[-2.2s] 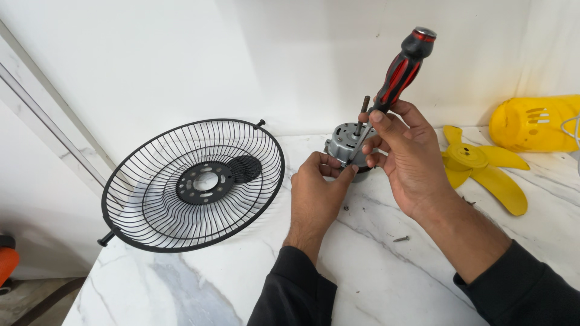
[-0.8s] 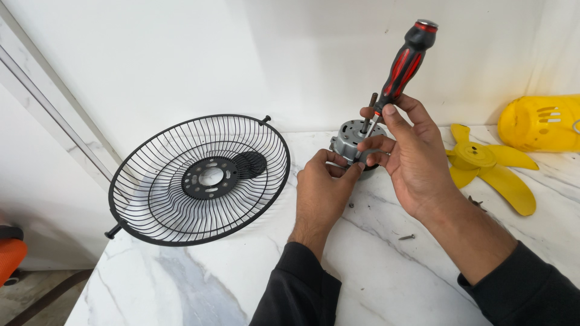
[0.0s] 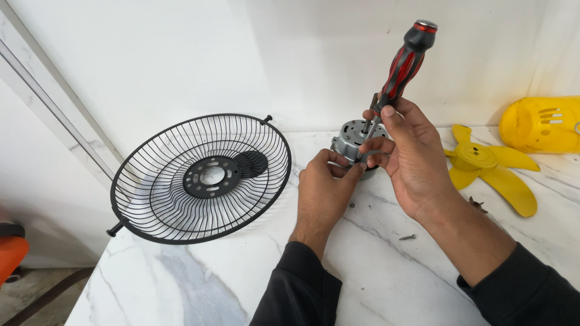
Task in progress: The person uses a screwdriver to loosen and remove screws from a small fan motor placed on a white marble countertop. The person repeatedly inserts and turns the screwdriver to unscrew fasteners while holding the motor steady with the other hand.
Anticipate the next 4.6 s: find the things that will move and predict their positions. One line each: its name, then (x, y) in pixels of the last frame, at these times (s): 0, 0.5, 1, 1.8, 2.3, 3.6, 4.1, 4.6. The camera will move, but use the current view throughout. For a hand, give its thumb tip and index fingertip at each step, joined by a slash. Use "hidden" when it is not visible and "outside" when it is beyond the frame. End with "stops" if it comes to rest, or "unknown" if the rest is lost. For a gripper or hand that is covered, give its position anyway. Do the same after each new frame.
right hand: (387, 111)/(377, 105) (377, 115)/(381, 107) (377, 114)/(380, 105) (377, 115)/(384, 103) (389, 108)/(384, 103) (386, 109)/(387, 99) (392, 107)/(382, 104) (386, 109)/(389, 98)

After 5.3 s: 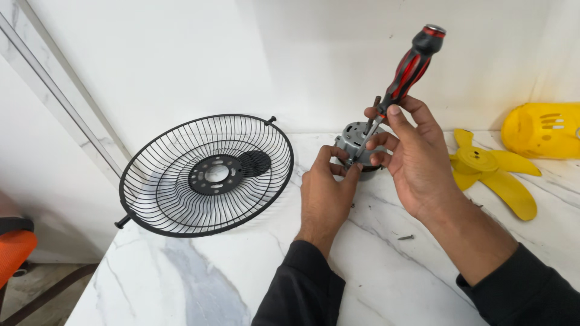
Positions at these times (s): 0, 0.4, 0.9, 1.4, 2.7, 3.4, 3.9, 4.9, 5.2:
red and black screwdriver: (398, 89) (405, 88) (409, 99) (394, 129) (399, 135) (413, 133) (414, 132) (422, 94) (417, 88)
small metal screw: (350, 162) (355, 159) hidden hidden hidden hidden (392, 215) stops
left hand: (359, 167)/(346, 162) (359, 167)/(349, 164) (355, 169)/(343, 169) (356, 161)/(345, 161) (342, 154)/(340, 144) (395, 199)/(396, 190) (397, 199)/(388, 199) (365, 178)/(345, 134) (370, 176)/(335, 140)
right hand: (394, 109)/(388, 102) (401, 106)/(393, 100) (414, 105)/(405, 106) (388, 141)/(401, 134) (386, 145)/(401, 139) (407, 136)/(412, 136) (408, 134)/(415, 134) (422, 99)/(420, 99) (409, 99)/(413, 96)

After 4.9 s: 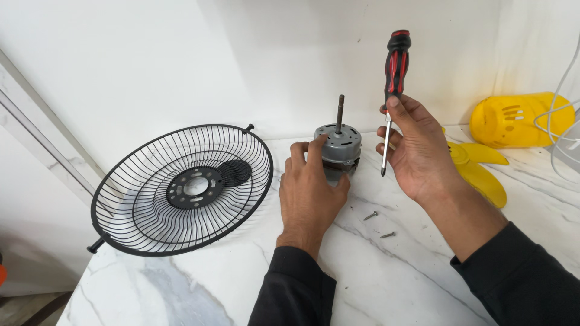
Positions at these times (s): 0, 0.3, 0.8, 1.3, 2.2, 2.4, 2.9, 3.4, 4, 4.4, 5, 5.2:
red and black screwdriver: (392, 96) (387, 91) (379, 89) (375, 93) (371, 94) (367, 92) (373, 92) (373, 95) (377, 92) (377, 92) (387, 97) (381, 95)
left hand: (344, 180)/(322, 139) (348, 178)/(313, 145) stops
right hand: (392, 101)/(391, 101) (380, 102)/(384, 99) (371, 104)/(375, 96) (366, 109)/(368, 102) (356, 119)/(365, 97) (360, 115)/(368, 103) (366, 109)/(367, 106) (357, 118)/(370, 108) (364, 115)/(371, 106) (366, 115)/(368, 110) (367, 113)/(371, 103) (366, 115)/(373, 104)

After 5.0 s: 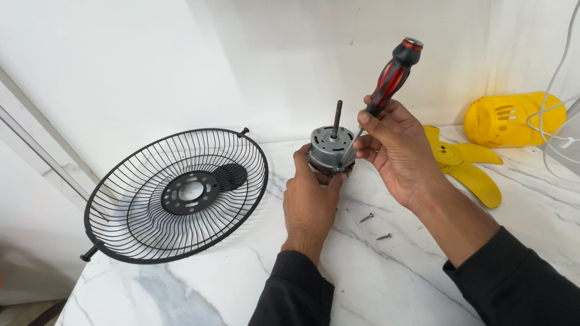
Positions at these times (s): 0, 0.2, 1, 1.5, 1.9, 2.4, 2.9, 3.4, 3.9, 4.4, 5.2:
red and black screwdriver: (380, 99) (374, 96) (363, 95) (366, 95) (366, 97) (369, 94) (359, 95) stops
right hand: (361, 115)/(365, 105) (360, 117)/(366, 105) (364, 118)/(358, 110) (362, 118)/(358, 110) (352, 121)/(357, 115) (363, 117)/(364, 104) (355, 120)/(356, 108) (358, 117)/(356, 110) (356, 117)/(354, 114) (354, 120)/(360, 111) (357, 118)/(362, 108)

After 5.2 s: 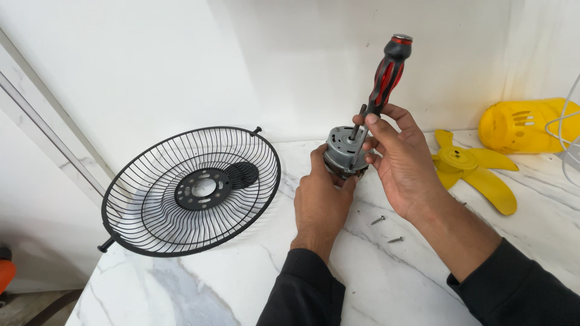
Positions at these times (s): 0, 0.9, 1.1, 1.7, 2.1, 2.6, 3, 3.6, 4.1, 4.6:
red and black screwdriver: (379, 97) (378, 96) (389, 98) (387, 97) (383, 96) (388, 97) (383, 96) (389, 95) (390, 94) (390, 99)

